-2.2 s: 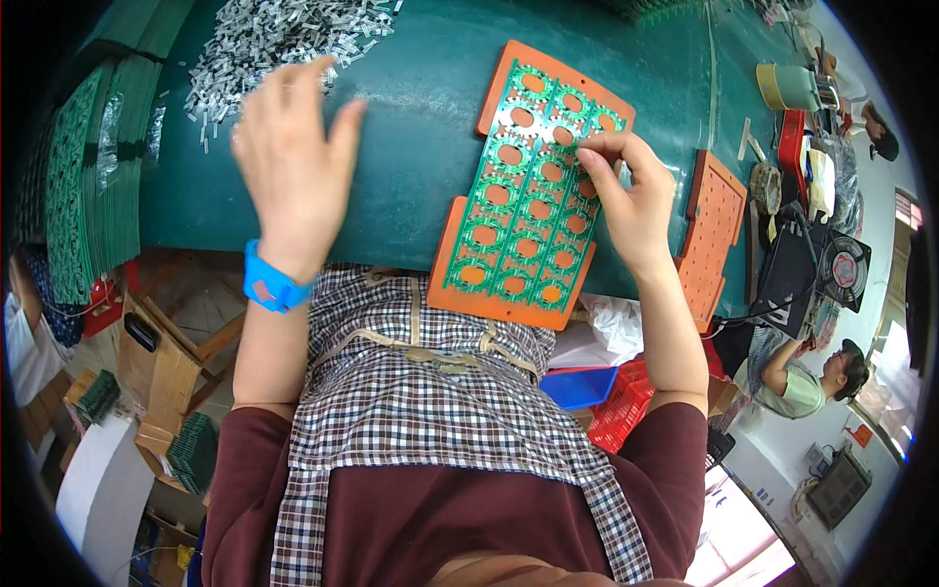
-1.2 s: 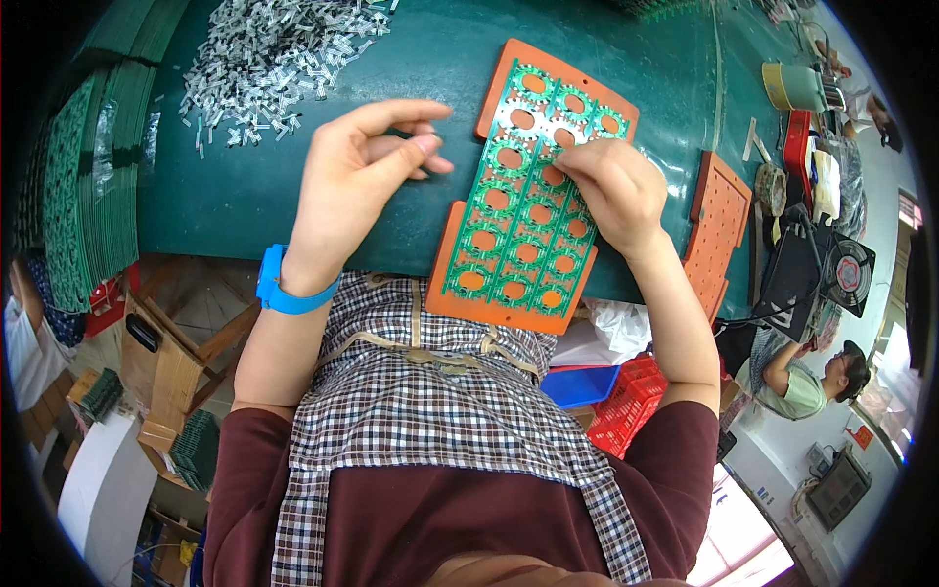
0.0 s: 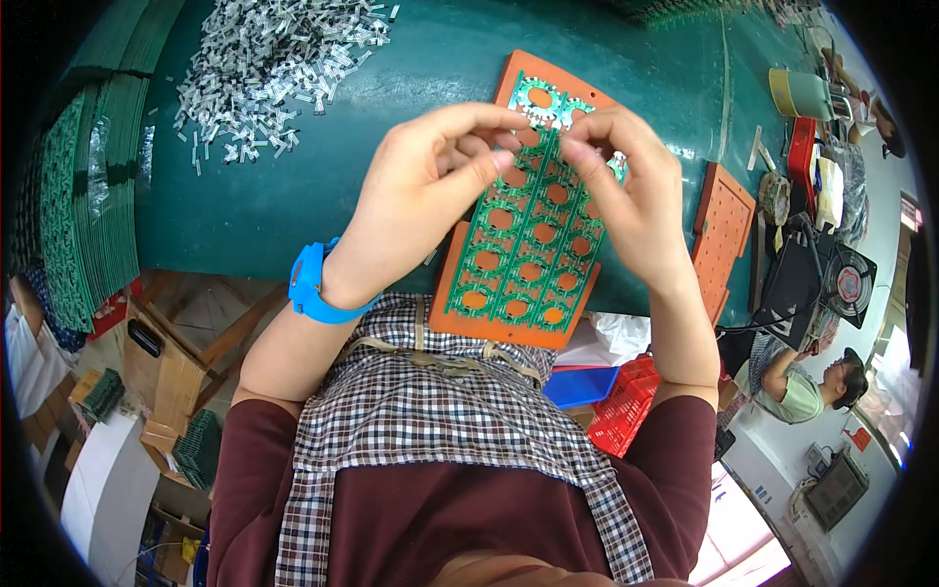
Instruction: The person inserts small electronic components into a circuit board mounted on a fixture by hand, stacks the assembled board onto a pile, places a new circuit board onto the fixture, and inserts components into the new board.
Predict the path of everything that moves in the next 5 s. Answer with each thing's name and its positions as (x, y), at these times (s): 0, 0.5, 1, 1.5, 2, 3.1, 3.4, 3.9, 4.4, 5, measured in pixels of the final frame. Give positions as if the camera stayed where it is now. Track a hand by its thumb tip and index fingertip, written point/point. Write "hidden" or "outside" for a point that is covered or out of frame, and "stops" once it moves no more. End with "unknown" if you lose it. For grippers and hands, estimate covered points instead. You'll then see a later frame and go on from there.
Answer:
small grey component: (430, 257) (430, 257) (430, 257) (430, 257) (430, 257) (426, 247) (422, 254) (422, 182) (405, 152) (405, 152)
left hand: (503, 160)/(523, 128) (422, 144)/(431, 124) (416, 163)/(413, 151) (398, 155)/(404, 144) (454, 184)/(458, 155) (406, 257)/(408, 239) (403, 256)/(408, 245) (402, 190)/(411, 176) (392, 158)/(396, 151) (391, 159)/(394, 149)
right hand: (571, 148)/(575, 141) (606, 111)/(610, 105) (601, 103)/(606, 100) (600, 102)/(603, 99) (592, 117)/(597, 110) (627, 115)/(632, 115) (620, 121)/(626, 121) (605, 120)/(617, 117) (604, 130)/(614, 125) (601, 134)/(612, 129)

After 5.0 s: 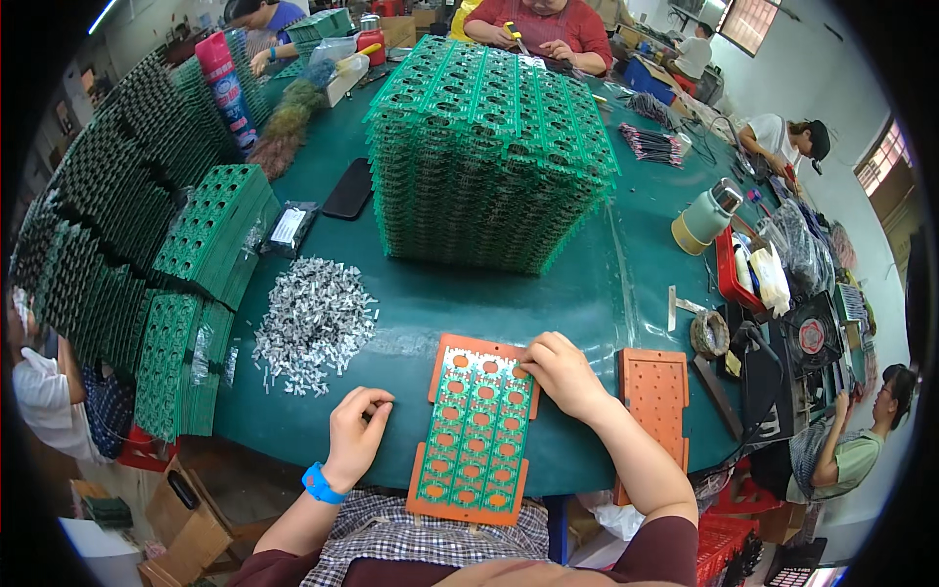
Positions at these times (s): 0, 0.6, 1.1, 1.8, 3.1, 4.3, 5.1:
small grey component: (392, 402) (398, 404) (398, 405) (440, 425) hidden hidden hidden
left hand: (386, 407)/(387, 400) (394, 409)/(395, 403) (394, 408)/(397, 402) (425, 417)/(425, 401) (385, 375)/(374, 346) (430, 416)/(434, 397) (473, 439)/(475, 415)
right hand: (525, 368)/(531, 361) (533, 369)/(536, 363) (532, 369)/(538, 361) (500, 406)/(505, 376) (549, 381)/(549, 378) (537, 395)/(533, 385) (484, 452)/(485, 442)

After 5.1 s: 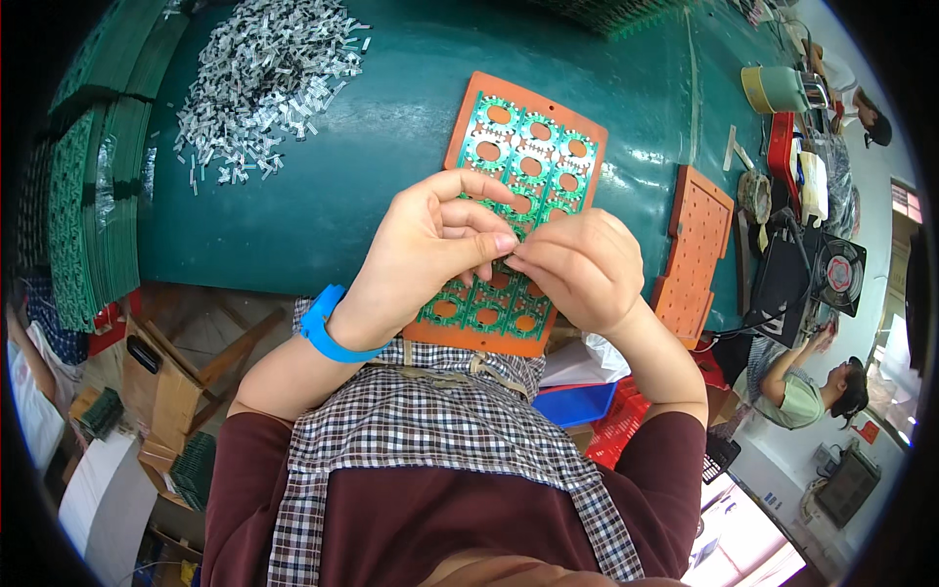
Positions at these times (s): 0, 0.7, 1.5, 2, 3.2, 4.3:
left hand: (510, 239)/(511, 201) (308, 109)/(300, 103) (411, 164)/(411, 142) (519, 250)/(514, 223) (293, 129)/(280, 129) (502, 266)/(523, 211)
right hand: (518, 258)/(529, 247) (548, 152)/(549, 140) (544, 159)/(553, 149) (515, 278)/(516, 267) (568, 200)/(576, 196) (520, 268)/(522, 256)

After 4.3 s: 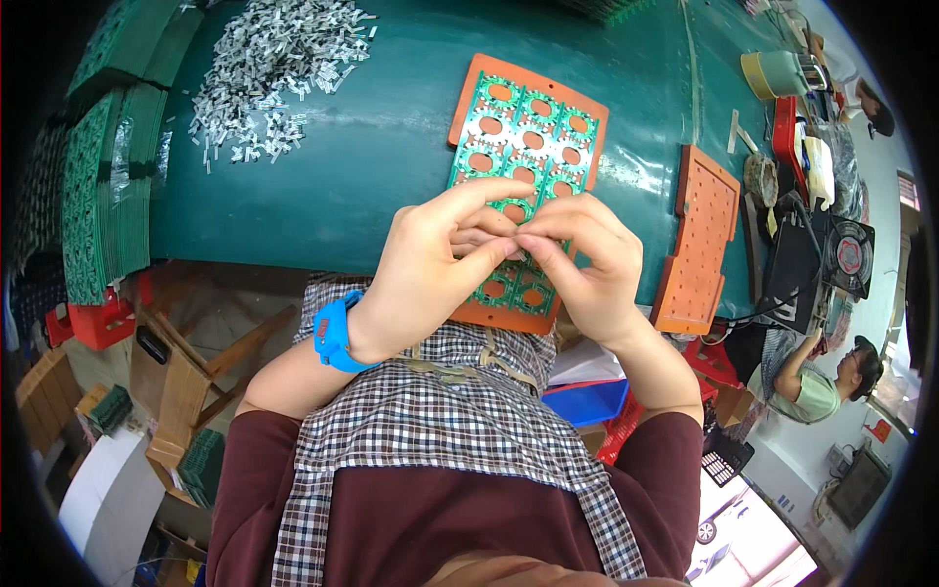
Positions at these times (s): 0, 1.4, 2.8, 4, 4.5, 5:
green circuit board: (518, 194) (518, 194) (518, 194) (518, 194) (521, 184) (561, 170)
orange fixture base: (516, 194) (516, 194) (516, 194) (516, 194) (519, 187) (558, 180)
orange perforated cover plate: (698, 239) (698, 239) (698, 239) (698, 239) (698, 239) (698, 220)
left hand: (508, 238)/(526, 183) (469, 215)/(485, 205) (485, 236)/(496, 206) (381, 140)/(386, 114) (416, 289)/(450, 189) (501, 284)/(510, 187)
right hand: (526, 241)/(528, 227) (518, 262)/(527, 231) (548, 257)/(557, 245) (550, 275)/(558, 270) (675, 229)/(714, 207) (675, 209)/(705, 185)

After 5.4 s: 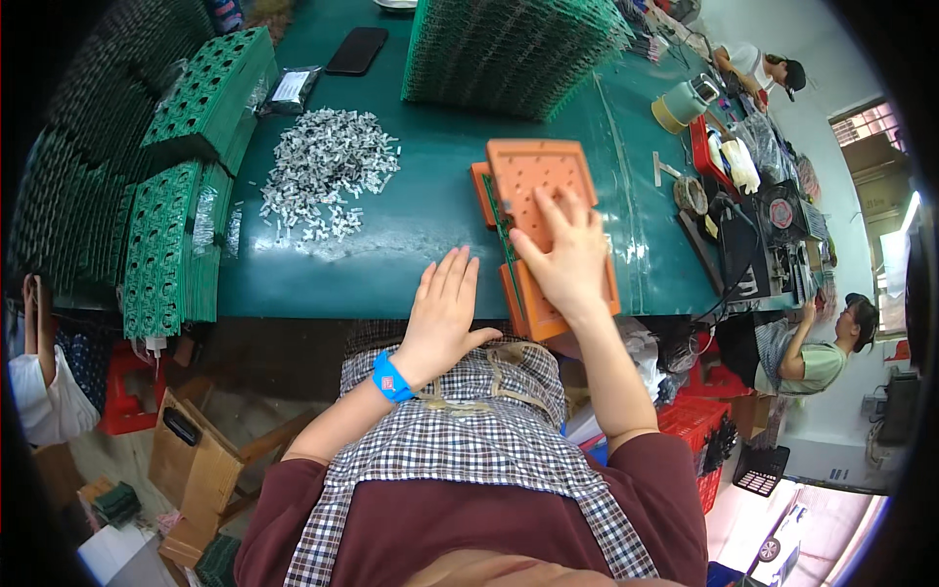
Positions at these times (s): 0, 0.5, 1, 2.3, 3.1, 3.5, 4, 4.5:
green circuit board: (496, 220) (496, 220) (519, 233) outside outside outside outside outside
orange perforated cover plate: (553, 235) (604, 233) (645, 239) stops
left hand: (492, 332)/(474, 258) (522, 343)/(511, 262) (475, 333)/(480, 243) (295, 239)/(269, 218) (298, 241)/(269, 221) (309, 228)/(297, 226) (304, 225)/(298, 226) (326, 218)/(330, 212)
right hand: (517, 238)/(540, 193) (578, 231)/(599, 200) (554, 229)/(555, 224) outside/(622, 0) outside outside outside (600, 176)/(598, 149)

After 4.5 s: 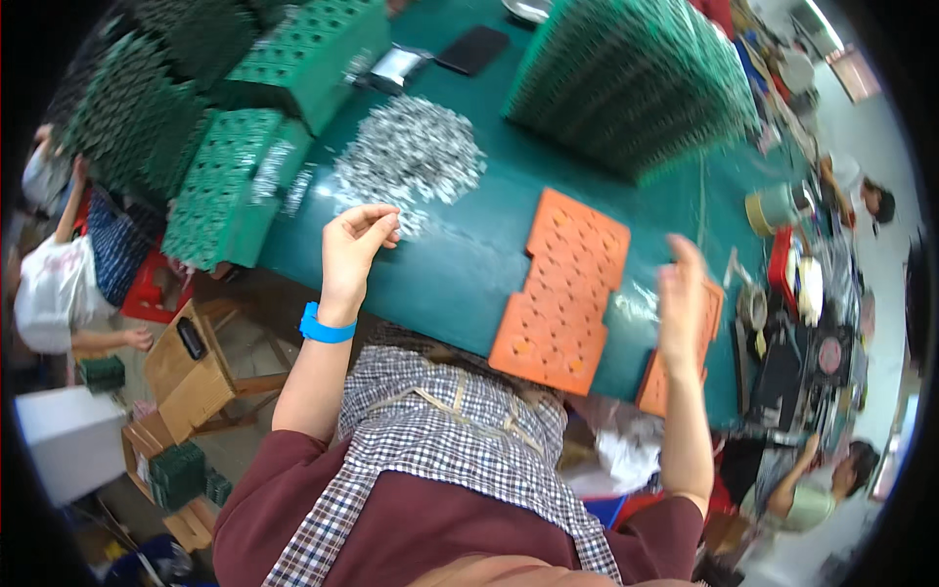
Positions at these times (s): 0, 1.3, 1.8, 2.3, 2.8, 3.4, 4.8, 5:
green circuit board: (223, 183) (223, 183) (455, 255) (562, 320) (571, 317) (566, 325) stops
orange fixture base: (563, 291) (564, 307) stops
left hand: (392, 214)/(398, 210) (254, 231)/(208, 204) (461, 346)/(486, 326) (474, 250)/(463, 232) (480, 249)/(478, 243) (530, 281)/(531, 252) (509, 264)/(509, 246) (522, 283)/(523, 256)
right hand: (665, 268)/(674, 240) (603, 250)/(613, 227) (600, 276)/(603, 226) (602, 302)/(623, 268) (524, 313)/(548, 256) (545, 302)/(554, 279) (579, 260)/(576, 238) (542, 297)/(544, 276)

